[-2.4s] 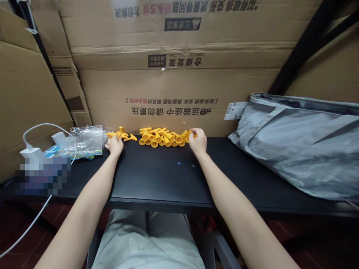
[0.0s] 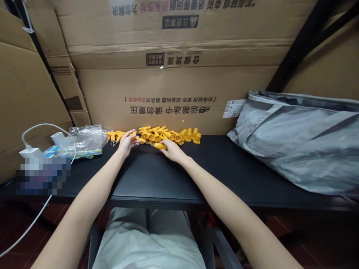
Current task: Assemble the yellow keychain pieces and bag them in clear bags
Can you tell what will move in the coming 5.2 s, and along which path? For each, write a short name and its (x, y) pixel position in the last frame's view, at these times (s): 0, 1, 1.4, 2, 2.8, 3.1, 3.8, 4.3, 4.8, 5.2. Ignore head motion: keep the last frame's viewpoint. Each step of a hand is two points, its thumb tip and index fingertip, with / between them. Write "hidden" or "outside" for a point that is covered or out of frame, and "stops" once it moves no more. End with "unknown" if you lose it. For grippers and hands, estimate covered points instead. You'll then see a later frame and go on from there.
yellow T-handle corkscrew: (136, 139) (144, 142) stops
left hand: (137, 134)/(136, 130) (146, 145)/(148, 138) (147, 146)/(148, 141) (145, 147)/(146, 143) (144, 146)/(145, 143) (144, 146)/(145, 142) (145, 146)/(145, 142) (146, 146)/(147, 143) stops
right hand: (160, 149)/(158, 146) (161, 146)/(157, 140) (163, 146)/(157, 140) (161, 147)/(155, 141) (161, 140)/(163, 146) (162, 139)/(163, 146) (162, 138)/(164, 143) (165, 134)/(167, 148) (161, 141)/(161, 141) (161, 137)/(165, 147)

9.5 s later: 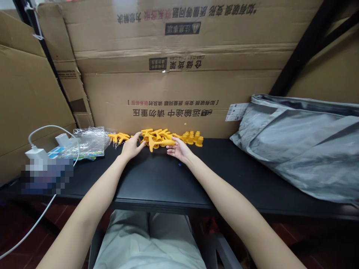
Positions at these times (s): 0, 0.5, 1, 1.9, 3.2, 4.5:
yellow T-handle corkscrew: (153, 143) (156, 143) (157, 139) (147, 126) (148, 131) hidden
yellow plastic sleeve: (167, 143) (170, 142) (173, 139) (156, 132) hidden hidden
yellow T-handle corkscrew: hidden (123, 138) (132, 141) (137, 145) (135, 152) (142, 143)
yellow plastic sleeve: hidden hidden hidden hidden (198, 140) (200, 133)
left hand: (144, 142)/(142, 134) (130, 146)/(128, 141) (129, 143)/(131, 138) (138, 154)/(139, 152) (133, 150)/(137, 147) (139, 145)/(142, 141)
right hand: (171, 139)/(169, 142) (174, 136)/(172, 141) (177, 135)/(175, 138) (149, 132)/(153, 128) (153, 133)/(150, 129) (198, 137)/(198, 135)

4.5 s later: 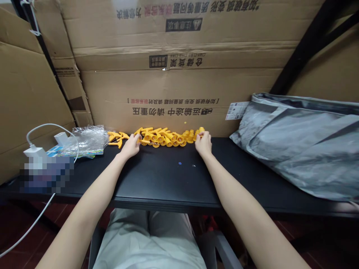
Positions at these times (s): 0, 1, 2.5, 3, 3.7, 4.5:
yellow plastic sleeve: (200, 132) (166, 145) (162, 144) stops
left hand: (139, 143)/(142, 140) (142, 144)/(144, 141) (147, 147)/(148, 143) stops
right hand: (197, 136)/(198, 133) (169, 148)/(164, 143) (164, 147)/(160, 142) (165, 148)/(164, 142) (164, 144)/(165, 150) (164, 141)/(169, 148)

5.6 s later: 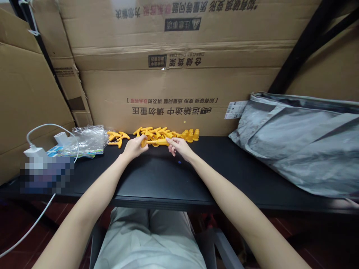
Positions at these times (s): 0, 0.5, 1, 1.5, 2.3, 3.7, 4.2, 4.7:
yellow T-handle corkscrew: (146, 142) (146, 142) (146, 143) (147, 142) (147, 143) (157, 128) (163, 128) hidden
yellow plastic sleeve: (162, 141) (161, 142) (161, 143) (162, 142) (161, 142) (171, 131) (172, 135) hidden
left hand: (145, 145)/(146, 139) (146, 146)/(146, 141) (145, 146)/(147, 141) (147, 145)/(148, 140) (149, 145)/(147, 142) (146, 145)/(146, 133) (145, 148)/(145, 148) (146, 149)/(145, 149)
right hand: (165, 138)/(170, 146) (163, 139)/(164, 142) (162, 147)/(165, 145) (165, 134)/(166, 149) (163, 142)/(164, 142) (174, 131)/(176, 130) (170, 137)/(166, 132) (165, 142)/(163, 131)

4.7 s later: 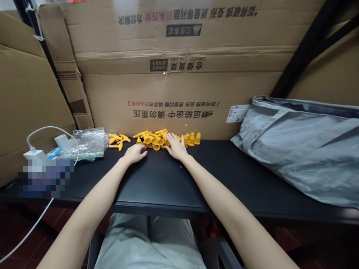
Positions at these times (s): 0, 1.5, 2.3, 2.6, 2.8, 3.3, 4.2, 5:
yellow T-handle corkscrew: (119, 146) (119, 146) (122, 147) (118, 140) (124, 135) (128, 133) (139, 140) (146, 146)
yellow plastic sleeve: (191, 141) (191, 142) (193, 142) (193, 142) (194, 142) (190, 136) (162, 150) (163, 147)
left hand: (146, 152)/(146, 153) (135, 147)/(136, 145) (121, 149)/(120, 144) (123, 146)/(122, 137) (125, 139)/(122, 127) (129, 135)/(122, 124) (143, 139)/(138, 133) (149, 149)/(150, 148)
right hand: (166, 146)/(164, 135) (189, 146)/(187, 143) unknown

